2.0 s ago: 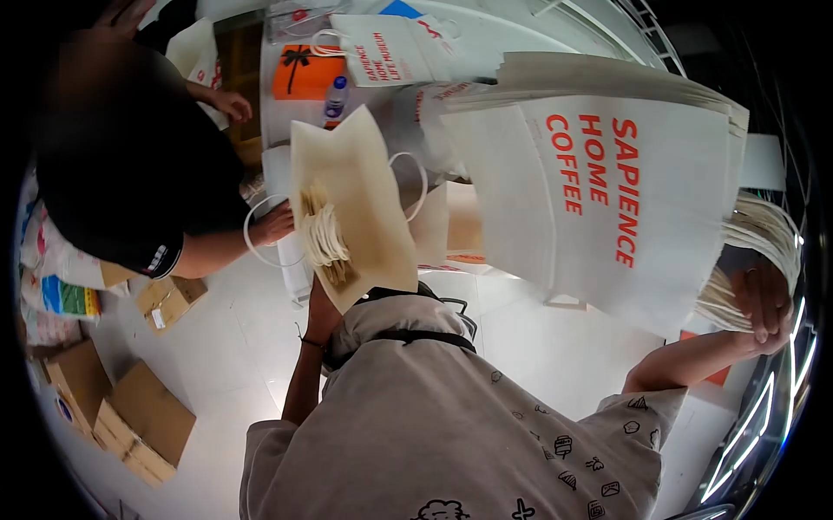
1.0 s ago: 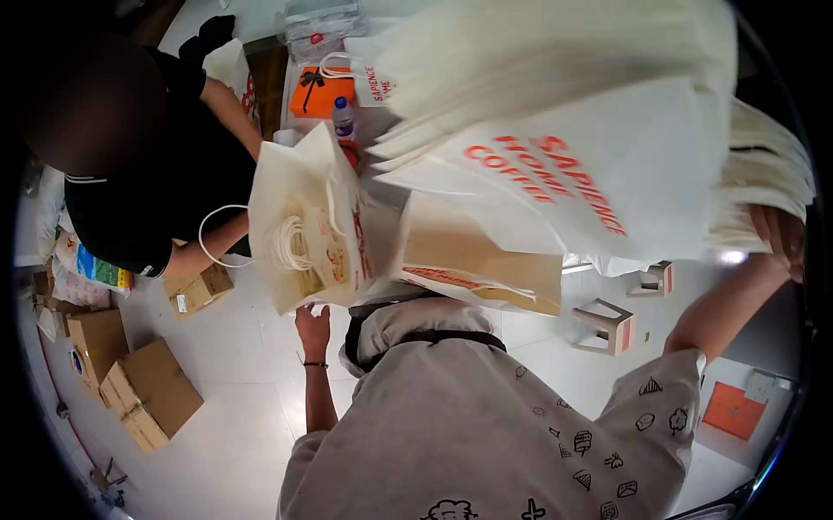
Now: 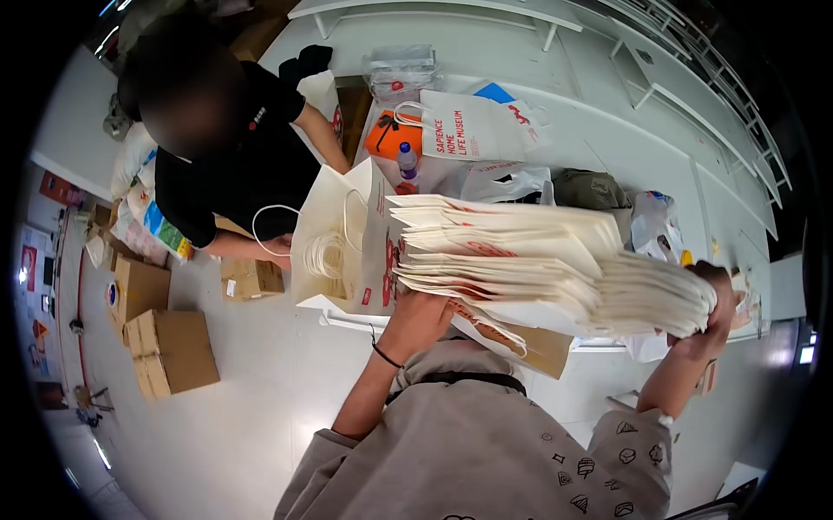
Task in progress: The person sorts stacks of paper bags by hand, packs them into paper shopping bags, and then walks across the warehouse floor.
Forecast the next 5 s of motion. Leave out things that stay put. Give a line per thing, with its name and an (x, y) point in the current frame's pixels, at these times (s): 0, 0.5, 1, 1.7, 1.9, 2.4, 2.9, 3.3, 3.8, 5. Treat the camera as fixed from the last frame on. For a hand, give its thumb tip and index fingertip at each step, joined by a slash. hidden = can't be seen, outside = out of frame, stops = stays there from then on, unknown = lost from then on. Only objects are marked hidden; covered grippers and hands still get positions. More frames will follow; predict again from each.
stack of white Sapience Home Coffee paper bags: (527, 260) (548, 285) (539, 310) (492, 299) (492, 297) (500, 298) (502, 294) (501, 295) (504, 296) (508, 300)
open paper shopping bag with red print, brown inside: (514, 341) (502, 336) (476, 316) (487, 300) (492, 296) (499, 296) (501, 295) (501, 295) (502, 295) (488, 304)
left hand: (449, 307)/(453, 287) (447, 304)/(448, 293) (451, 302)/(452, 293) (443, 306)/(443, 296) (443, 305)/(441, 298) (448, 301)/(442, 299) (449, 301)/(445, 296) (449, 302)/(445, 296) (449, 302)/(445, 296) (463, 295)/(470, 282)
right hand: (669, 353)/(676, 300) (662, 353)/(668, 345) (624, 358)/(625, 341) (515, 323)/(505, 299) (512, 323)/(506, 309) (512, 321)/(508, 304) (516, 317)/(516, 286) (517, 318)/(521, 282) (522, 316)/(522, 283) (754, 377)/(756, 366)

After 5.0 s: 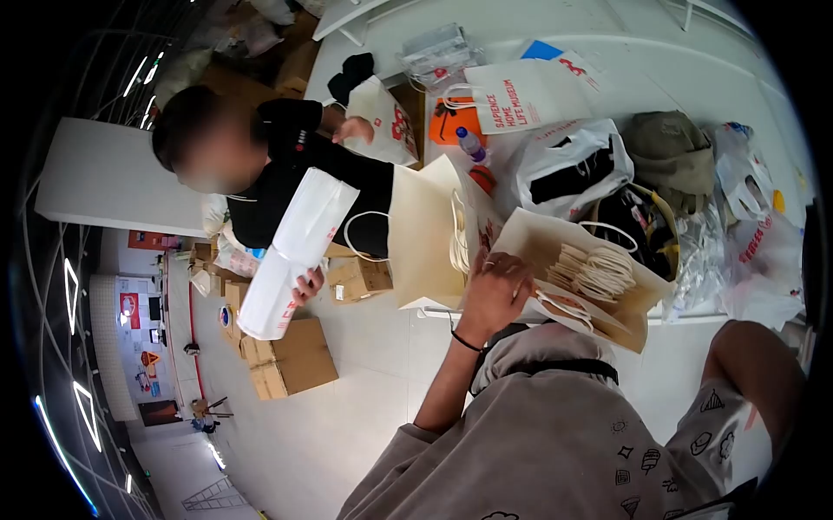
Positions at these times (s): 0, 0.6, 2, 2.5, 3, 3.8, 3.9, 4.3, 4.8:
stack of white Sapience Home Coffee paper bags: (590, 273) (590, 273) (590, 273) (595, 277) (584, 269) (570, 283) (570, 283) (570, 283) hidden
open paper shopping bag with red print, brown inside: (577, 279) (577, 278) (567, 287) (556, 294) (574, 285) (577, 276) stops
left hand: (524, 281)/(531, 266) (530, 283)/(530, 274) (520, 305)/(535, 275) (510, 304)/(512, 296) (507, 312)/(509, 289) (465, 378)/(461, 383) (454, 379)/(458, 385) (445, 430)/(449, 427) (415, 448)/(418, 451)

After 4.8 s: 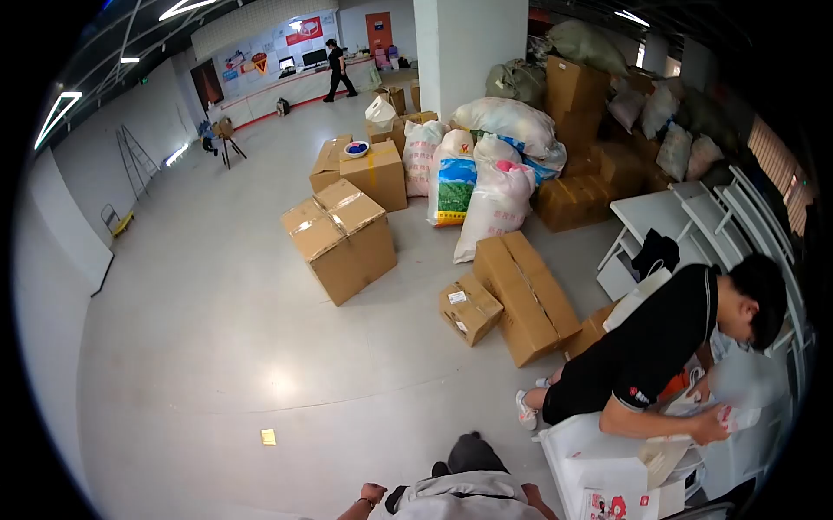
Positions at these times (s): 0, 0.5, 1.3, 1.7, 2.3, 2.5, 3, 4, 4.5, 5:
left hand: (388, 488)/(385, 492) (345, 417)/(347, 422) (268, 337)/(269, 343) (247, 301)/(250, 307) (223, 259)/(224, 262) (217, 249)/(217, 251) (212, 204)/(212, 205) (239, 155)/(239, 156) (256, 140)/(256, 142) unknown
right hand: (514, 489)/(515, 488) (488, 427)/(490, 429) (346, 298)/(351, 303) (337, 281)/(335, 282) (251, 201)/(252, 203) (285, 225)/(289, 230) (270, 208)/(265, 212) (273, 156)/(272, 158) (286, 135)/(284, 137) unknown

